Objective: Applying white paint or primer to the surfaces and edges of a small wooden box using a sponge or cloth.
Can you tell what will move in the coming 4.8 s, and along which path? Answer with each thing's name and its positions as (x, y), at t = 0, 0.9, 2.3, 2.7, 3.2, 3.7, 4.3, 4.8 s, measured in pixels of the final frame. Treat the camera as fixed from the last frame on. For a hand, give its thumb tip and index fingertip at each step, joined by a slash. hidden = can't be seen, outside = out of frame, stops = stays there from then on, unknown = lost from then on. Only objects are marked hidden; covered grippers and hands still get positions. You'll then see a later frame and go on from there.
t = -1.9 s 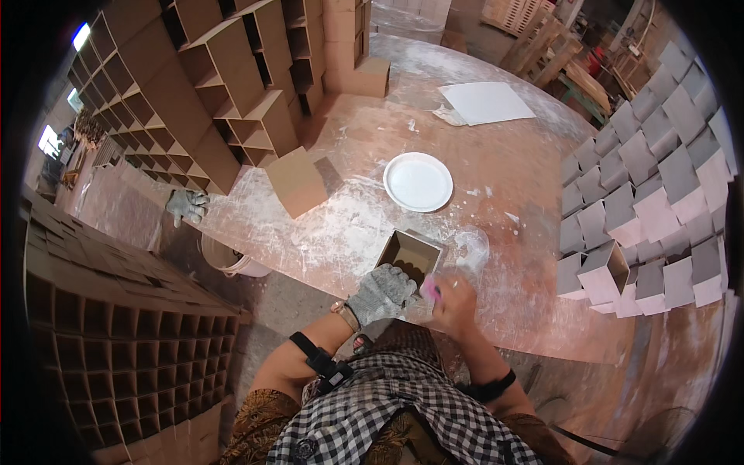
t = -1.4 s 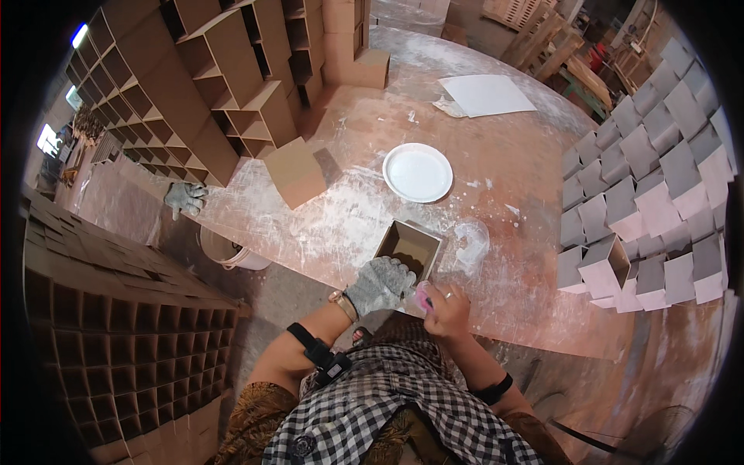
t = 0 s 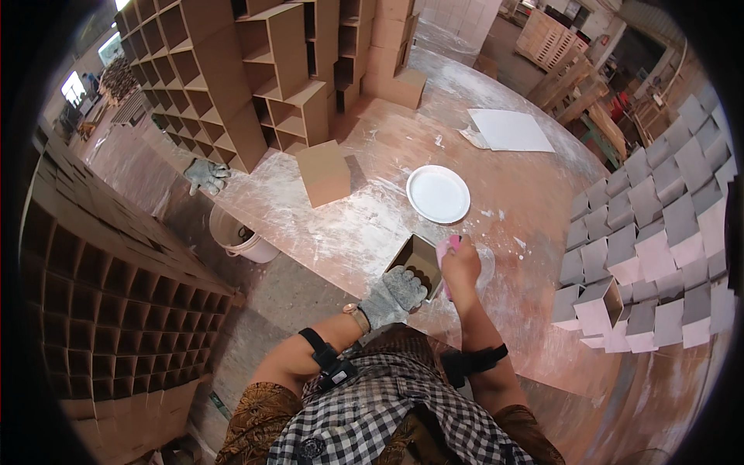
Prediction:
pink paint applicator sponge: (448, 253) (418, 235) (391, 267) (485, 292) (460, 341) (457, 283) (440, 284) (442, 292)
left hand: (419, 306)/(416, 294) (431, 311)/(443, 300) (428, 311)/(439, 300) (429, 307)/(433, 298) (425, 285)/(426, 263) (413, 279)/(408, 268) stops
right hand: (449, 249)/(456, 245) (422, 236)/(421, 228) (401, 265)/(393, 262) (496, 277)/(495, 273) (471, 326)/(469, 320) (462, 289)/(467, 275) (442, 288)/(442, 284) (449, 295)/(452, 288)

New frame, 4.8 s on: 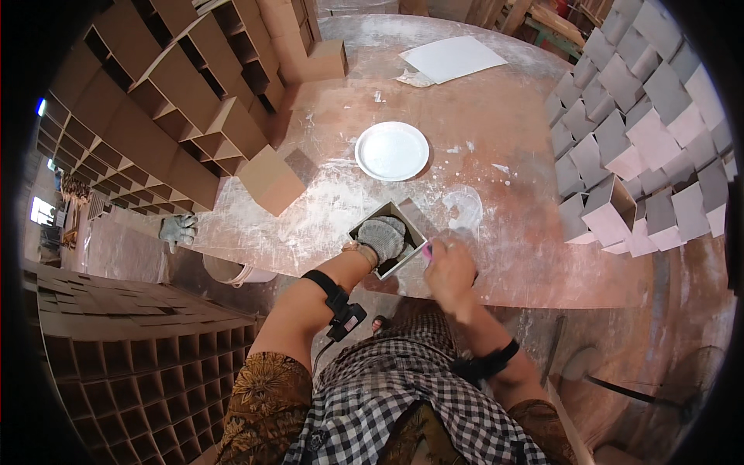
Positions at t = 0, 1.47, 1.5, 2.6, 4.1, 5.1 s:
small open wooden box: (391, 238) (373, 244) (374, 245) (383, 245) (392, 233) (392, 234)
pink paint applicator sponge: (428, 252) (443, 204) (440, 197) (423, 160) (412, 246) (392, 203)
left hand: (404, 243)/(394, 235) (378, 268)/(375, 249) (379, 268)/(376, 249) (388, 264)/(384, 243) (398, 252)/(394, 226) (395, 249)/(393, 224)
right hand: (436, 253)/(437, 244) (438, 184)/(433, 184) (434, 178)/(431, 177) (416, 148)/(419, 148) (418, 235)/(410, 226) (402, 211)/(387, 199)

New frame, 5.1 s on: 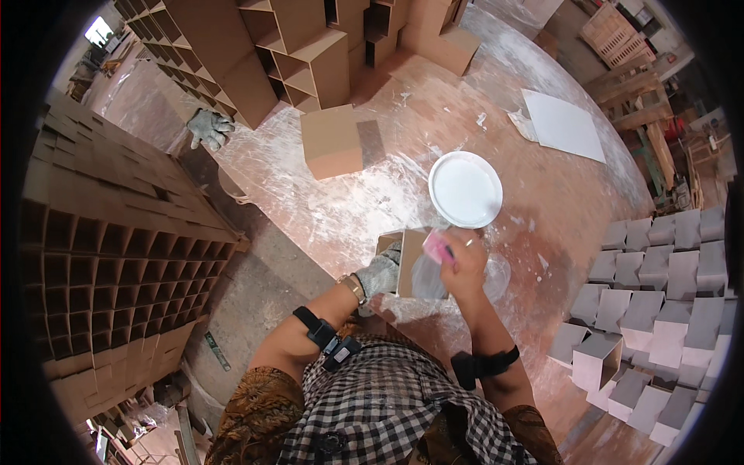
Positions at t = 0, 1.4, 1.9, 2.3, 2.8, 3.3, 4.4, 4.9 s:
small open wooden box: (416, 264) (427, 262) (420, 260) (423, 267) (414, 274) (409, 276) (412, 284) (417, 279)
pink paint applicator sponge: (439, 249) (424, 300) (424, 280) (424, 306) (441, 294) (441, 292) (425, 243) (426, 237)
left hand: (411, 279)/(422, 254) (419, 273)/(424, 251) (422, 277)/(428, 258) (414, 282)/(421, 259) (408, 290)/(415, 267) (404, 289)/(412, 268) (411, 285)/(417, 267) (417, 277)/(422, 263)
right hand: (443, 261)/(437, 243) (430, 288)/(423, 275) (430, 274)/(423, 256) (433, 300)/(423, 288) (446, 288)/(443, 274) (447, 288)/(445, 272) (424, 260)/(425, 242) (426, 247)/(427, 230)

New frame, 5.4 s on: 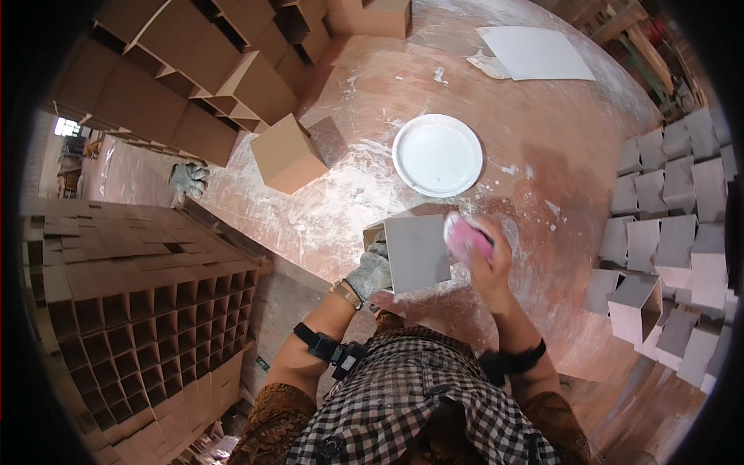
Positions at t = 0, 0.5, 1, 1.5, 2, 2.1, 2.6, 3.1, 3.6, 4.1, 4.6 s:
small open wooden box: (413, 252) (408, 248) (391, 224) (372, 226) (373, 229) (374, 232) (412, 252) (415, 253) (424, 238) (422, 232) (388, 259)
pink paint applicator sponge: (466, 238) (432, 292) (504, 287) (490, 283) (485, 284) (480, 283) (478, 265) (418, 311) (463, 266) (383, 331) (470, 334)
left hand: (409, 268)/(413, 242) (404, 265)/(409, 246) (386, 240)/(391, 223) (373, 234)/(380, 211) (366, 243)/(371, 224) (367, 247)/(373, 232) (431, 251)/(422, 241) (432, 253)/(421, 239) (417, 248)/(421, 235) (413, 238)/(418, 227) (399, 287)/(412, 252)
right hand: (465, 240)/(464, 223) (440, 292)/(431, 280) (520, 276)/(518, 263) (506, 267)/(502, 254) (494, 266)/(494, 252) (489, 265)/(487, 252) (478, 258)/(482, 243) (426, 313)/(426, 297) (466, 268)/(474, 251) (397, 328)/(388, 314) (474, 324)/(481, 310)

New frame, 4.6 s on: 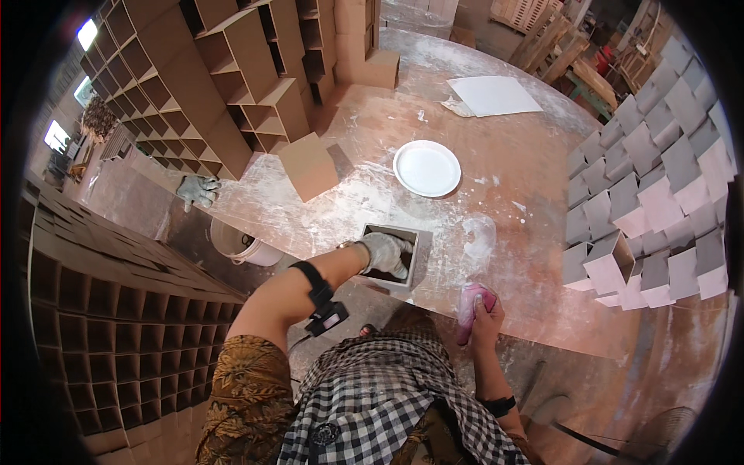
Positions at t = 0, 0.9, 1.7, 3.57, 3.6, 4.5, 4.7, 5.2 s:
small open wooden box: (389, 257) (377, 264) (389, 269) (393, 276) (393, 276) (377, 232) (373, 221) (376, 260)
pink paint applicator sponge: (472, 310) (408, 321) (450, 294) (391, 323) (393, 332) (467, 301) (464, 299) (447, 270)
left hand: (402, 278)/(408, 252) (378, 279)/(397, 266) (395, 280)/(411, 260) (398, 287)/(410, 273) (398, 287)/(410, 273) (370, 260)/(374, 239) (365, 250)/(367, 229) (375, 271)/(378, 246)
right hand: (474, 298)/(477, 287) (414, 319)/(409, 305) (451, 284)/(455, 270) (394, 322)/(391, 312) (396, 328)/(393, 318) (476, 290)/(473, 279) (473, 287)/(471, 275) (448, 264)/(449, 249)

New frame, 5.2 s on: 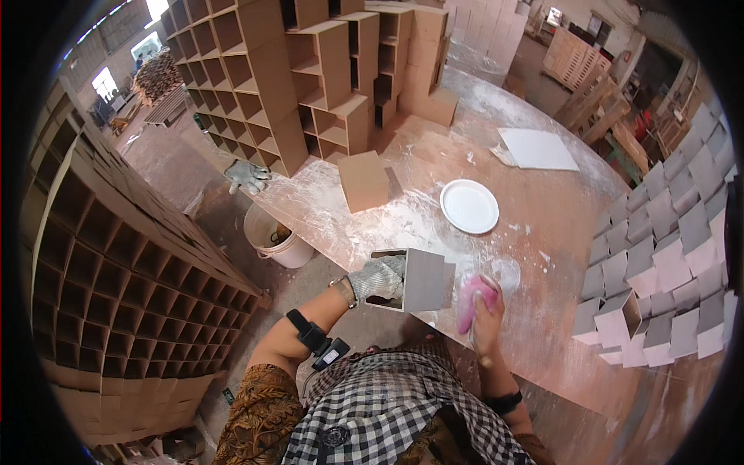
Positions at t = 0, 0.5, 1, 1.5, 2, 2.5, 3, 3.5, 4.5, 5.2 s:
small open wooden box: (410, 280) (407, 283) (414, 282) (414, 281) (408, 261) (416, 262) (444, 262) (438, 261) (573, 256) (649, 317)
pink paint applicator sponge: (475, 300) (425, 263) (427, 309) (410, 308) (480, 344) (475, 340) (470, 349) (482, 365) (514, 398) (537, 439)
left hand: (408, 290)/(414, 269) (404, 293)/(412, 282) (413, 298)/(420, 282) (412, 297)/(419, 283) (405, 277)/(415, 260) (412, 241)/(423, 240) (450, 242)/(452, 248) (412, 267)/(419, 266) (566, 265)/(568, 259) (643, 322)/(644, 314)
right hand: (477, 295)/(481, 281) (431, 258)/(431, 245) (431, 306)/(430, 291) (417, 313)/(413, 293) (492, 332)/(490, 323) (482, 326)/(481, 320) (481, 336)/(479, 331) (496, 350)/(495, 347) (530, 389)/(528, 386) (551, 437)/(550, 436)

